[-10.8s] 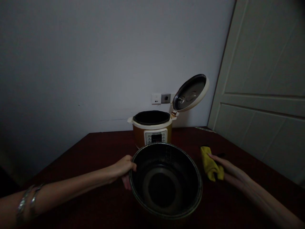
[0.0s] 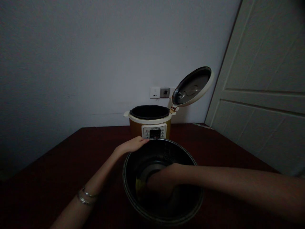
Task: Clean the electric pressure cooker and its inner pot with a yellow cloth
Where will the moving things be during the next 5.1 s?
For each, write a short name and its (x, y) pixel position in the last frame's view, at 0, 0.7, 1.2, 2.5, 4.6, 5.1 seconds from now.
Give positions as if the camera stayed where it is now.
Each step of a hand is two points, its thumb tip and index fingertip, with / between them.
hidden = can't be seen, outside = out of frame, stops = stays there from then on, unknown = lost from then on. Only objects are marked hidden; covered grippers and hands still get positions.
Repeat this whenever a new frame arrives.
dark metal inner pot: (163, 182) hidden hidden (161, 176) (166, 180) (166, 180)
yellow cloth: (141, 187) (149, 195) (156, 203) (143, 191) hidden (156, 152)
right hand: (155, 200)/(152, 205) (139, 195)/(145, 198) (136, 183)/(149, 199) (135, 167)/(137, 190) (178, 199)/(189, 208) (167, 158)/(169, 162)

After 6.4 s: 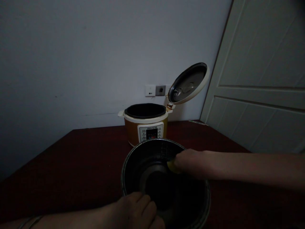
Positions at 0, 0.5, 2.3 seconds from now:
yellow cloth: (173, 165) hidden (168, 154)
left hand: (160, 218)/(157, 223) (161, 217)/(156, 225) (159, 170)/(159, 171)

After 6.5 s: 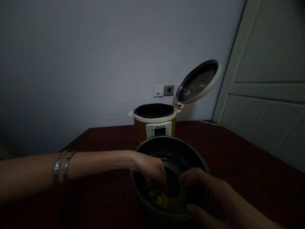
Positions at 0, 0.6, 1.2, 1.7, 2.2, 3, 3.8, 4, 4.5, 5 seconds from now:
dark metal inner pot: (170, 179) (170, 179) (169, 177) (170, 176) (170, 178) (170, 178) (172, 173) (171, 174) stops
yellow cloth: (164, 202) (159, 197) (150, 195) (154, 163) (156, 144) hidden (154, 188) (151, 168) (176, 182) (163, 163)
left hand: (163, 186)/(166, 194) (148, 131)/(145, 133) (155, 137)/(153, 143) stops

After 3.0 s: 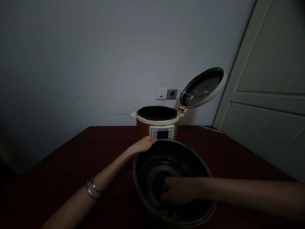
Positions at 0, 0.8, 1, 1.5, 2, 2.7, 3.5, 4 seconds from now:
yellow cloth: hidden (155, 192) (152, 171) (178, 188) (165, 167) (152, 174) (152, 177) (174, 182)
right hand: (165, 201)/(163, 210) (169, 223)/(165, 225) (161, 189)/(151, 182) (200, 208)/(203, 214) (181, 177)/(178, 180) (169, 186)/(165, 188) (175, 193)/(162, 192) (197, 202)/(190, 207)

